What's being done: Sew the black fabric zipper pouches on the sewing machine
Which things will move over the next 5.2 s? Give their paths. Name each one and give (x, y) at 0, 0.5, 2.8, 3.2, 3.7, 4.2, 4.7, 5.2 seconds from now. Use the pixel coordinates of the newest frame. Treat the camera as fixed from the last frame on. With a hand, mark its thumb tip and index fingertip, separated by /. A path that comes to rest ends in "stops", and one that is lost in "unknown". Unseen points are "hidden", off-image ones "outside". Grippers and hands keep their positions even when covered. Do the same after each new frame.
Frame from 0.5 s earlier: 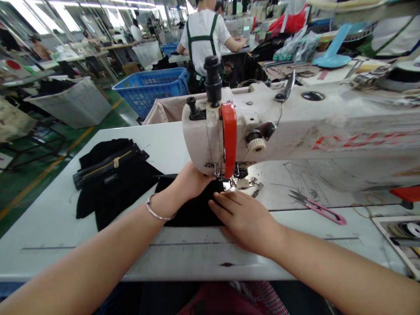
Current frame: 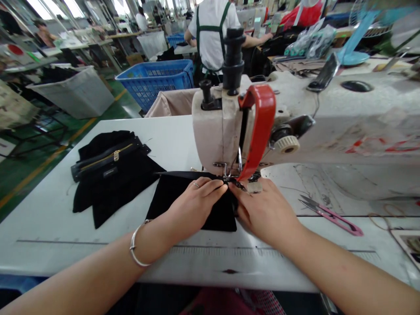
left hand: (212, 199)/(230, 189) (212, 197)/(228, 188) (214, 213)/(228, 200) (212, 218)/(231, 195) (214, 215)/(231, 195) (213, 216)/(232, 195) (212, 215)/(232, 195) (216, 208)/(232, 199)
right hand: (240, 201)/(231, 187) (238, 198)/(229, 185) (258, 231)/(258, 234) (243, 203)/(236, 200) (237, 195)/(229, 186) (257, 171)/(256, 172) (259, 204)/(251, 198) (240, 225)/(227, 224)

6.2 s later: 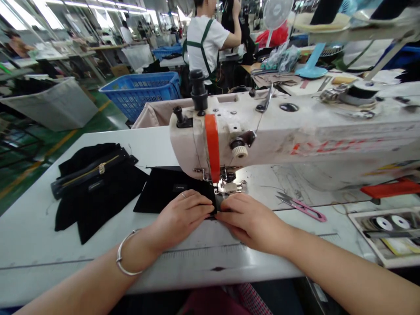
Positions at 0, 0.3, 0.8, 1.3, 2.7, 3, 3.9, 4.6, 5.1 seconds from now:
black fabric zipper pouch: (176, 191) (177, 191) (177, 187) (173, 172) (175, 217) (198, 201) (201, 199) (198, 247) (196, 236)
left hand: (208, 214)/(215, 210) (209, 215)/(217, 211) (208, 218)/(216, 214) (205, 191)/(212, 194) (195, 196)/(207, 185) (196, 206)/(203, 184) unknown
right hand: (228, 223)/(215, 220) (232, 224)/(220, 223) (230, 222)/(214, 215) (223, 209)/(211, 200) (225, 212)/(210, 203) (217, 203)/(210, 198) (217, 198)/(215, 197) (226, 224)/(225, 224) (228, 233)/(227, 234)

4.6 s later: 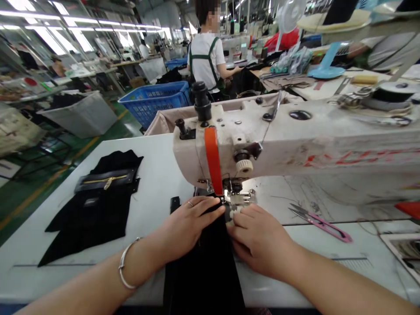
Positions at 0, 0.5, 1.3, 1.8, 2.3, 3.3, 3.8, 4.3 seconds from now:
black fabric zipper pouch: (202, 261) (201, 248) (197, 236) (198, 238) (197, 238) (195, 220) (195, 202) (196, 197)
left hand: (199, 220)/(226, 210) (209, 229)/(223, 211) (211, 298)/(221, 280) (215, 294)/(229, 286) (216, 292)/(228, 287) (216, 248)/(226, 228) (216, 236)/(222, 229) (211, 227)/(220, 226)
right hand: (232, 237)/(231, 236) (235, 247)/(233, 248) (237, 309)/(228, 304) (242, 314)/(230, 306) (242, 312)/(231, 301) (232, 288)/(218, 274) (229, 248)/(216, 240) (229, 245)/(219, 240)

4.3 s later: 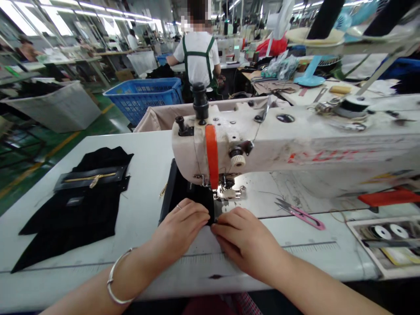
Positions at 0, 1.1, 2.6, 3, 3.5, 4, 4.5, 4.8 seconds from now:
black fabric zipper pouch: (189, 192) (182, 170) (188, 231) (185, 228) (185, 228) (184, 223) (180, 214) (180, 212)
left hand: (204, 221)/(212, 219) (201, 193)/(210, 196) (198, 206)/(207, 196) (190, 214)/(215, 203) (191, 214)/(214, 202) (195, 215)/(215, 206) (214, 238)/(218, 218) (210, 233)/(217, 219)
right hand: (221, 237)/(212, 233) (219, 215)/(210, 203) (220, 212)/(214, 205) (223, 224)/(219, 225) (224, 219)/(214, 212) (228, 222)/(211, 215) (229, 217)/(218, 216) (228, 219)/(213, 211)

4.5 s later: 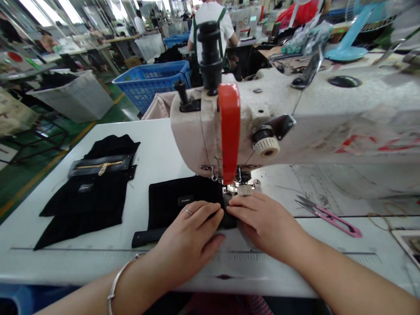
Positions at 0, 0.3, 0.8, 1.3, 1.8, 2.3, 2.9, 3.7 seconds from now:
black fabric zipper pouch: (186, 208) (186, 205) (184, 186) (181, 168) (181, 183) (179, 183) (178, 179) (179, 174)
left hand: (223, 236)/(227, 214) (219, 231)/(226, 215) (217, 205)/(223, 195) (206, 193)/(213, 187) (214, 199)/(218, 191) (216, 200)/(221, 199) (219, 195)/(223, 196) (218, 188)/(221, 188)
right hand: (240, 215)/(227, 213) (238, 216)/(222, 206) (240, 208)/(223, 198) (243, 192)/(246, 199) (230, 197)/(231, 203) (230, 201)/(223, 199) (231, 200)/(223, 195) (232, 193)/(224, 188)

